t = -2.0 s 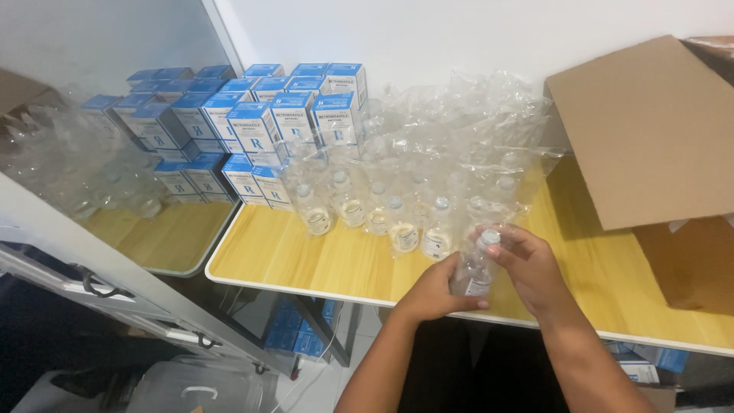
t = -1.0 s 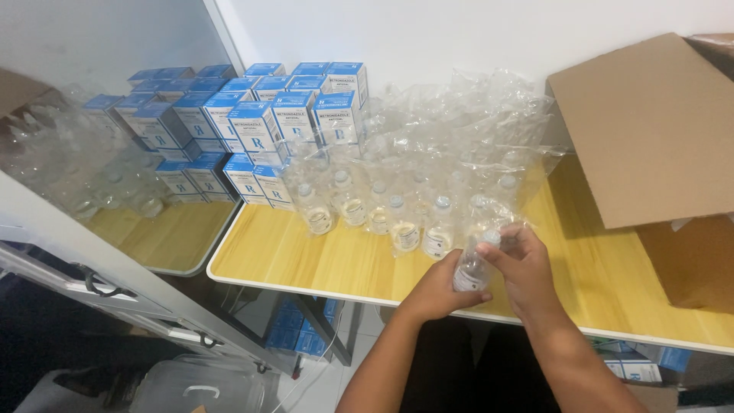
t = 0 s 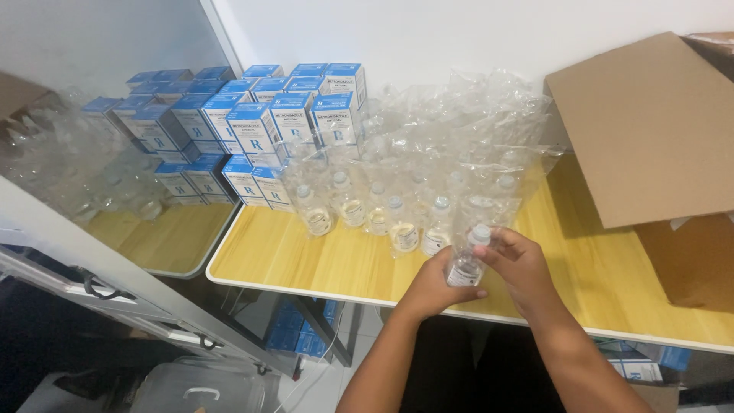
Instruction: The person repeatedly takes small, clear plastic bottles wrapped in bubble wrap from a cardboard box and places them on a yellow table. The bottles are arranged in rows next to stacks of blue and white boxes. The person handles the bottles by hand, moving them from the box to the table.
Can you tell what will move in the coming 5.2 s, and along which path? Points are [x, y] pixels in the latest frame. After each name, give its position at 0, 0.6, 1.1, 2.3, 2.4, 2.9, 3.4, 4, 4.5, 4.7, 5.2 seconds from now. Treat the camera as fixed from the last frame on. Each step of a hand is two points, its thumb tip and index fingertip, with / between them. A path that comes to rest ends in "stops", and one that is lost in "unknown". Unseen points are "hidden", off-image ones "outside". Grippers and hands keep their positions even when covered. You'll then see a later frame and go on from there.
small clear bottle in plastic wrap: [469, 259] [472, 262] [477, 266] [481, 267] [482, 267] [483, 271] [479, 270] [481, 262] [401, 240] [355, 229] [324, 223]
left hand: [483, 294]/[474, 255] [481, 301]/[482, 268] [485, 301]/[485, 265] [491, 306]/[485, 266] [491, 306]/[486, 265] [491, 306]/[483, 266] [486, 301]/[480, 250] [489, 292]/[484, 249] [415, 259]/[401, 231] [370, 251]/[349, 225] [335, 236]/[310, 224]
right hand: [479, 250]/[477, 236] [479, 249]/[474, 231] [506, 229]/[494, 218] [490, 232]/[488, 224] [498, 226]/[497, 217] [527, 197]/[529, 192] [475, 227]/[481, 221] [481, 198]/[489, 192] [413, 254]/[419, 229] [366, 251]/[371, 222] [332, 252]/[336, 221]

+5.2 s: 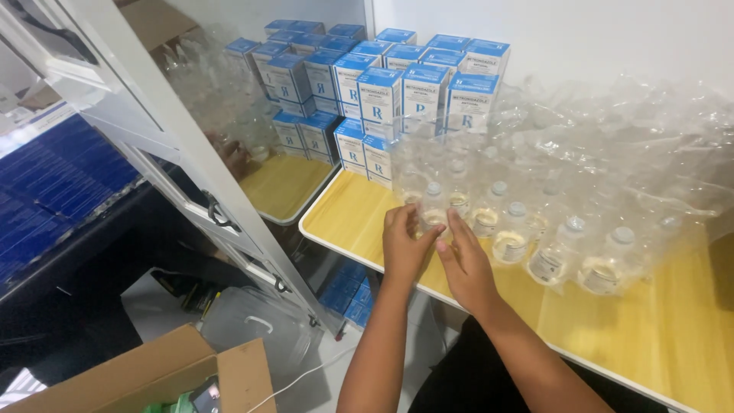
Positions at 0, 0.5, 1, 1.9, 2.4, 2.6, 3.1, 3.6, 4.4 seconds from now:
left hand: [442, 227]/[418, 206] [442, 231]/[416, 214] [442, 232]/[424, 226] outside outside outside outside outside outside
right hand: [439, 244]/[451, 212] [441, 249]/[448, 225] [450, 259]/[453, 235] outside outside outside outside outside outside

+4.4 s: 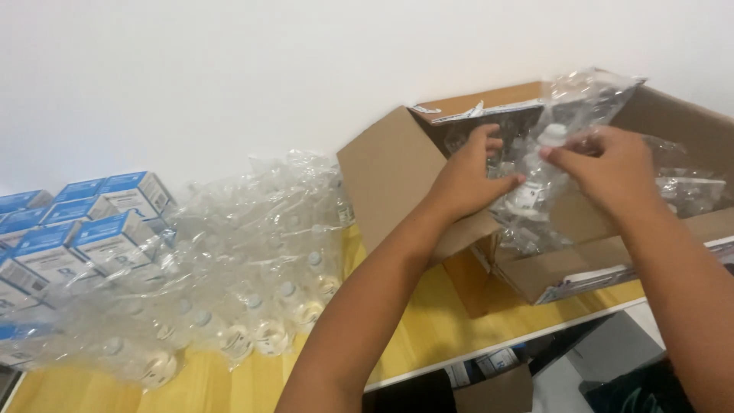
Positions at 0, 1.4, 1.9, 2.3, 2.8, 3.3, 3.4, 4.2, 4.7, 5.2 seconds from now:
small clear bottle in plastic wrap: [538, 174] [317, 340] [320, 343] [322, 344] stops
left hand: [523, 180]/[494, 125] [334, 372]/[319, 332] [333, 380]/[320, 333] [334, 380]/[320, 332] [339, 380]/[327, 336] [338, 384]/[326, 337] [339, 383]/[325, 335] [340, 382]/[334, 334] [340, 381]/[334, 336] [333, 370]/[332, 334]
right hand: [545, 156]/[563, 153] [320, 329]/[323, 314] [323, 331]/[328, 316] [326, 330]/[336, 308] [325, 327]/[330, 309] [320, 335]/[324, 314] [318, 335]/[322, 314] [322, 329]/[325, 312] [320, 313]/[326, 306] [317, 309]/[321, 303]

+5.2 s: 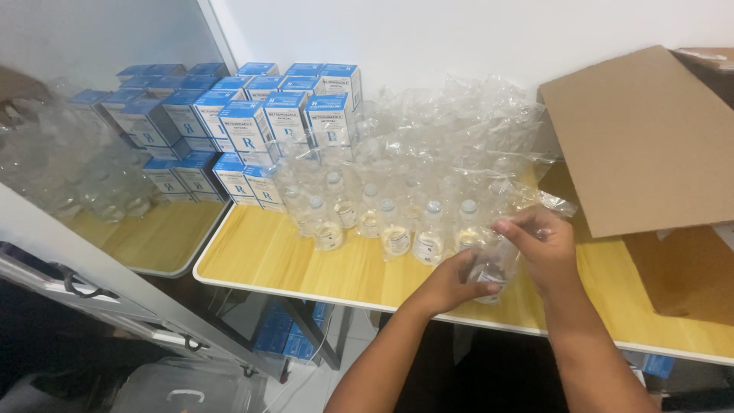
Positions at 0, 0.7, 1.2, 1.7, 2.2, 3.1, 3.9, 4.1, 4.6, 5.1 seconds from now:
small clear bottle in plastic wrap: [493, 268] [498, 274] [488, 262] [495, 267] [491, 263] [484, 258] [482, 256] [487, 259] stops
left hand: [497, 291]/[498, 260] [502, 304]/[498, 266] [496, 290]/[497, 257] [499, 296]/[500, 263] [496, 290]/[496, 258] [490, 279]/[488, 252] [487, 270]/[485, 243] [487, 271]/[488, 247] [487, 270]/[488, 238] [489, 277]/[492, 246]
right hand: [500, 230]/[505, 226] [521, 217]/[524, 198] [527, 215]/[530, 192] [552, 194]/[531, 189] [526, 213]/[514, 209] [508, 237]/[503, 229] [504, 243]/[499, 237] [518, 225]/[511, 219] [530, 194]/[520, 189] [536, 177]/[526, 175]

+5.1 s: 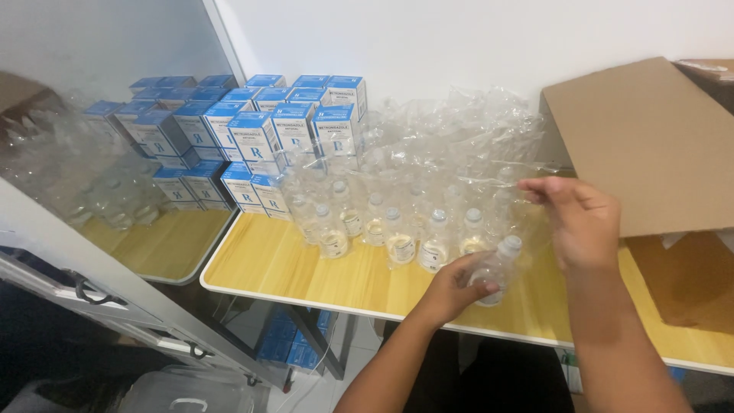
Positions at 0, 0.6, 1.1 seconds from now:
left hand: [494, 287]/[496, 256] [487, 277]/[486, 256] [461, 259]/[481, 251]
right hand: [540, 187]/[530, 185] [520, 199]/[533, 179] [505, 256]/[500, 253]

